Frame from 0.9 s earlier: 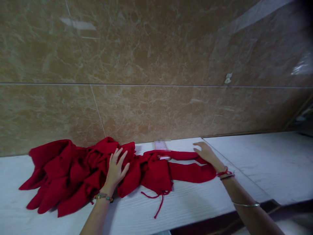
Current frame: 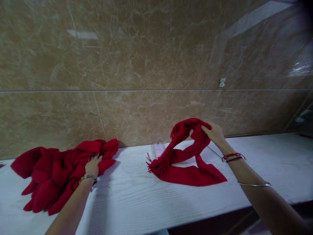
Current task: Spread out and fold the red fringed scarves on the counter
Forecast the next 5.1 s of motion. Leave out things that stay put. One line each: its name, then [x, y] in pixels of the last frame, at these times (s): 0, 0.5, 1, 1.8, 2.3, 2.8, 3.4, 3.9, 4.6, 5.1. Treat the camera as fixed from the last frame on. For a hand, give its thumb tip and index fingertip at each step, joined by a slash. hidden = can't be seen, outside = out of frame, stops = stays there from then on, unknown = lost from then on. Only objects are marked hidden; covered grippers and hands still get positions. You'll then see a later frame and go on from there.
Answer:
red fringed scarf: [183, 155] [159, 176] [150, 175] [150, 175] [150, 175] [152, 174] [155, 173] [149, 172] [156, 176] [156, 175]
bunch of red fringed scarves: [61, 175] [68, 172] [63, 171] [61, 173] [56, 173] [54, 174] stops
left hand: [101, 161]/[104, 157] [92, 178]/[80, 164] [67, 181]/[58, 164] [55, 180]/[37, 166] [46, 183]/[35, 167] [104, 173]/[105, 159] [144, 162]/[146, 156] [135, 151]/[133, 156] [158, 169]/[157, 166] [152, 162]/[151, 163]
right hand: [201, 127]/[199, 125] [123, 170]/[120, 160] [79, 175]/[90, 151] [89, 159]/[106, 147] [68, 168]/[86, 152] unknown

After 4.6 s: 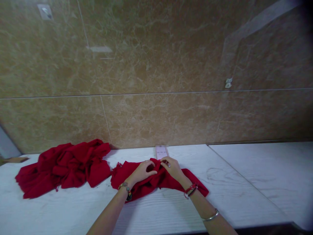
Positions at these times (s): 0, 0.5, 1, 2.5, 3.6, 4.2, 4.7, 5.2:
red fringed scarf: [156, 179] [156, 178] [147, 168] [155, 179] [128, 174] [130, 176] [125, 177] [128, 187]
left hand: [156, 171]/[155, 168] [151, 163]/[149, 165] [127, 149]/[126, 153] [135, 158]/[134, 151] [110, 145]/[109, 143] [135, 138]/[135, 141] [121, 137]/[122, 140] [129, 143]/[129, 147]
right hand: [162, 163]/[160, 163] [161, 163]/[158, 163] [181, 148]/[180, 151] [151, 157]/[151, 153] [164, 154]/[164, 155] [166, 167]/[164, 168] [151, 173]/[145, 175] [144, 162]/[142, 154]

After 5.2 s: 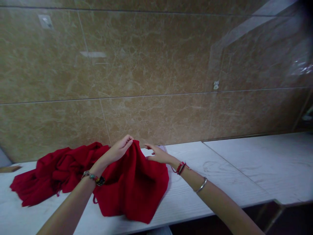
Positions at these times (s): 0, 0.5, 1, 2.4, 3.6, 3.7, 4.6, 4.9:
red fringed scarf: [133, 183] [131, 183] [131, 177] [141, 171] [132, 168] [135, 172] [129, 171] [124, 169]
left hand: [133, 141]/[132, 144] [113, 139]/[114, 142] [114, 154]/[114, 153] [108, 145]/[107, 147] [102, 140]/[104, 137] unknown
right hand: [147, 159]/[144, 151] [162, 163]/[164, 163] [175, 131]/[174, 132] [182, 130]/[179, 131] [182, 140]/[184, 144] [179, 135]/[177, 139] [176, 138]/[173, 137] [187, 128]/[183, 126]

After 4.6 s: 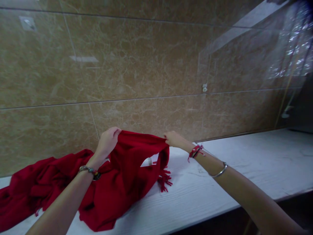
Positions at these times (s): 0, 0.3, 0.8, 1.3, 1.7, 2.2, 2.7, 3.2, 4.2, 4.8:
red fringed scarf: [120, 180] [114, 177] [121, 179] [121, 164] [124, 177] [135, 182] [138, 187] [141, 191] [131, 179] [126, 187]
left hand: [118, 130]/[120, 134] [114, 125]/[115, 130] [124, 133]/[124, 137] [92, 123]/[94, 126] [102, 136]/[102, 139] [98, 150]/[97, 154] [122, 157]/[121, 154] [144, 180]/[149, 177] [108, 149]/[107, 150] [162, 166]/[161, 163]
right hand: [169, 140]/[166, 139] [179, 130]/[176, 128] [143, 154]/[144, 154] [183, 134]/[183, 133] [193, 163]/[188, 157] [173, 151]/[172, 153] unknown

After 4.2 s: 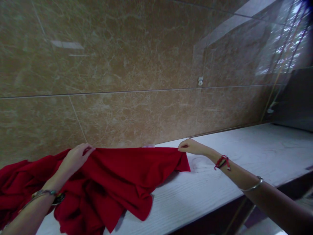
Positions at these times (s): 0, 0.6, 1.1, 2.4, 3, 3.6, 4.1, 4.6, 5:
red fringed scarf: [120, 183] [114, 192] [123, 187] [153, 181] [150, 176] [148, 175] [148, 171] [139, 172] [138, 180]
left hand: [93, 149]/[92, 151] [155, 166]/[154, 162] [132, 134]/[132, 137] [109, 170]/[107, 175] [133, 157]/[133, 152] [133, 164]/[134, 156] unknown
right hand: [179, 150]/[179, 154] [164, 159]/[164, 159] [168, 171]/[170, 174] unknown

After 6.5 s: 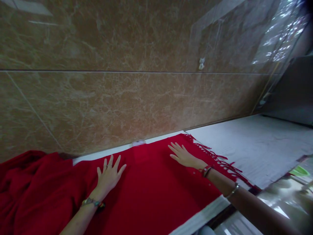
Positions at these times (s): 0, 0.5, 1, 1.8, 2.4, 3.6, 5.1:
red fringed scarf: [137, 193] [136, 190] [139, 176] [146, 168] [146, 167] [145, 166] [148, 165]
left hand: [124, 167]/[119, 158] [123, 167]/[120, 159] [178, 148]/[171, 142] [173, 153]/[168, 146] [172, 152]/[167, 145] unknown
right hand: [172, 155]/[170, 146] [183, 142]/[181, 139] [189, 144]/[185, 143] [187, 136]/[183, 135] [195, 134]/[192, 135] [196, 142]/[190, 140] [219, 146]/[213, 147]

